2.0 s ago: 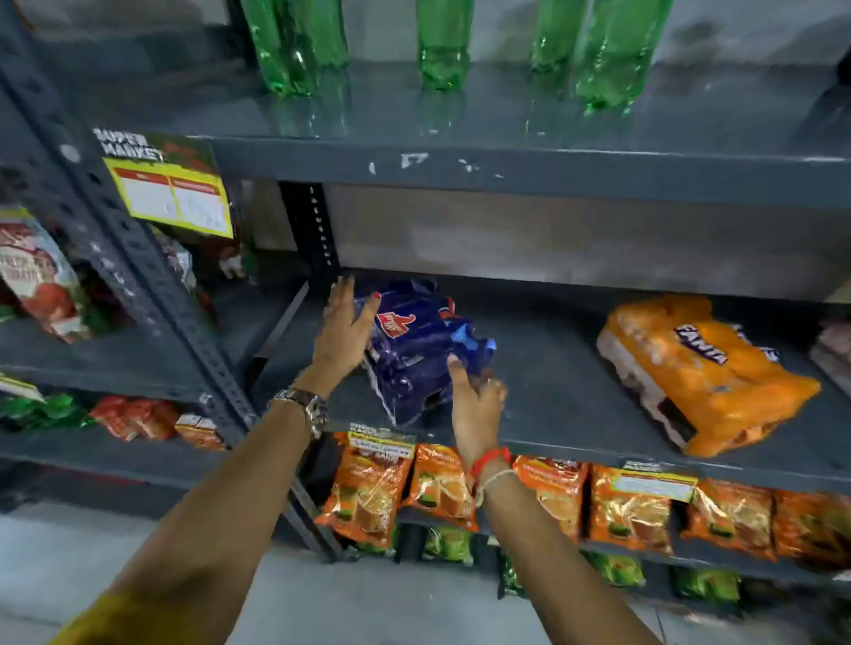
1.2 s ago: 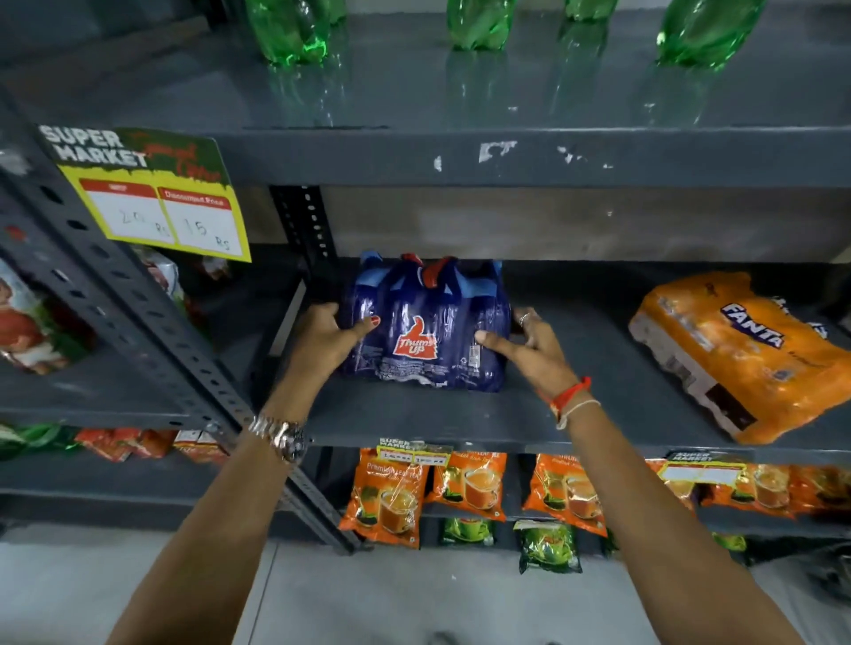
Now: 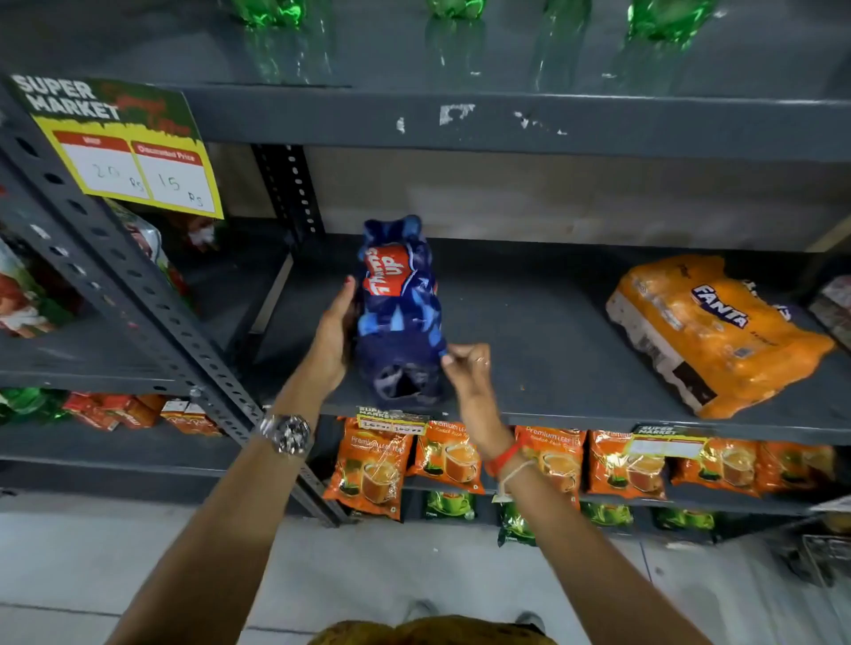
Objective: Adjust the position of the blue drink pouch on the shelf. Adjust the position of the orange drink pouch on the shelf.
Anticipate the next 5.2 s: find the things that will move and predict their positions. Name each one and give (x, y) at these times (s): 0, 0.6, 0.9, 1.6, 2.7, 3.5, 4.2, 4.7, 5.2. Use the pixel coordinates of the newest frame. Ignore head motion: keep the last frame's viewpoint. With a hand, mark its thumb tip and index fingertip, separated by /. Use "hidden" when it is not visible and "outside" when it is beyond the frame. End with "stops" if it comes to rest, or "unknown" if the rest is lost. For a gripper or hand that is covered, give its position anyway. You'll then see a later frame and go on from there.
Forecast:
blue Thums Up bottle pack: (399, 313) (387, 313) (378, 311) (374, 327) (381, 333) stops
orange Fanta bottle pack: (714, 332) (714, 332) (714, 332) (714, 332) (711, 330) (684, 316) (693, 328) (682, 334) (658, 330)
left hand: (358, 282)/(393, 294) (385, 383)/(355, 365) (332, 347)/(311, 340) (298, 331)/(282, 323) (679, 280)/(648, 260) (647, 356)/(629, 341) (748, 383)/(688, 348) (697, 316)/(677, 324) (634, 356)/(628, 361)
right hand: (440, 355)/(443, 357) (449, 245)/(469, 251) (447, 259)/(445, 270) (445, 351)/(461, 332) (752, 429)/(743, 421) (763, 377)/(789, 318) (806, 286)/(750, 295) (743, 393)/(690, 407) (754, 291)/(741, 288)

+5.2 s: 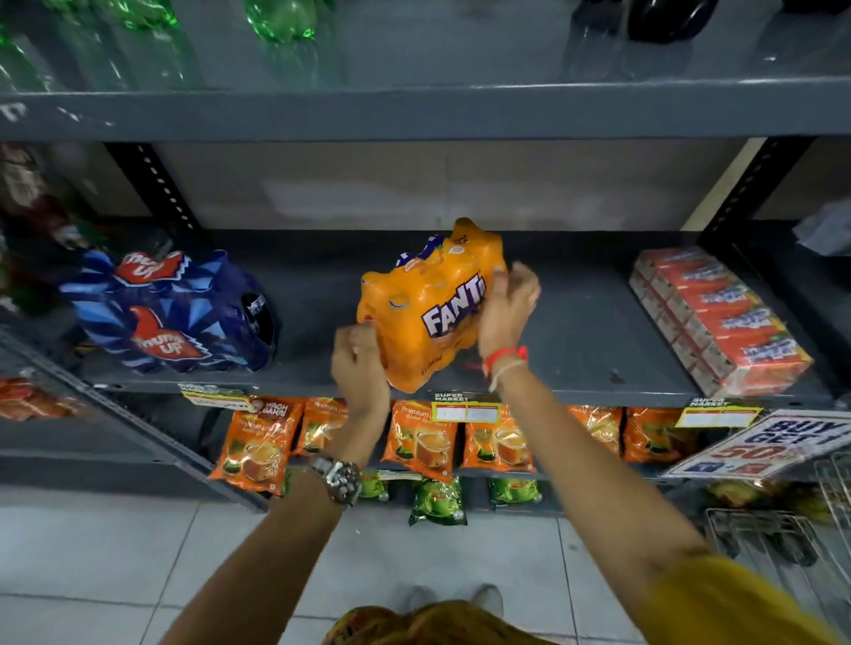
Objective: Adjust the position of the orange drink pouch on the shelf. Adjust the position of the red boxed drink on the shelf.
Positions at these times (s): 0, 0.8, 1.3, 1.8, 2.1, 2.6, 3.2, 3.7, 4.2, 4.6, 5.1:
orange Fanta bottle pack: (432, 303) (444, 314) stops
red Maaza juice box pack: (718, 324) (718, 324) (718, 324) (674, 319) (641, 313) (606, 302) (606, 330) (608, 331) (612, 321) (601, 317) (626, 334)
left hand: (369, 324)/(372, 329) (380, 310)/(377, 309) (401, 278)/(379, 252) (660, 268)/(628, 254) (671, 269)/(635, 269) (639, 329)/(619, 303) (691, 383)/(660, 360) (709, 316)/(687, 306) (689, 278)/(692, 275) (674, 315)/(642, 317) (694, 328)/(688, 326)
right hand: (500, 263)/(510, 262) (518, 285)/(516, 302) (613, 298)/(626, 307) (734, 361)/(719, 369) (766, 333)/(770, 341) (775, 337)/(780, 296) (821, 311)/(801, 296) (711, 430)/(707, 438) (697, 371)/(672, 347) (781, 299)/(786, 295) (834, 337)/(834, 334)

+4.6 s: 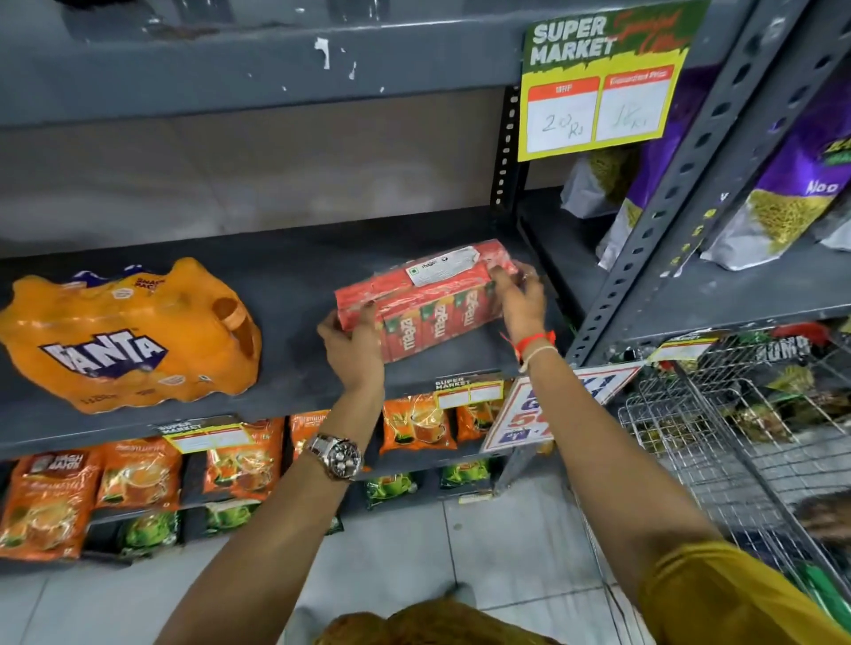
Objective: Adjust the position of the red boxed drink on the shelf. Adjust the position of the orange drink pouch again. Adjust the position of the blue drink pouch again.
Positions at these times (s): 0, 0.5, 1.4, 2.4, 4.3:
orange Fanta bottle pack: (130, 338) (130, 338) (130, 338) (110, 348) (29, 368)
red Maaza juice box pack: (428, 301) (456, 315) (470, 322) (551, 311) (551, 311)
left hand: (372, 304)/(351, 310) (386, 316)/(385, 314) (370, 339)/(364, 324) (40, 370)/(49, 360) outside
right hand: (490, 271)/(494, 266) (529, 303)/(541, 299) (546, 337)/(553, 330) (173, 335)/(213, 320) outside

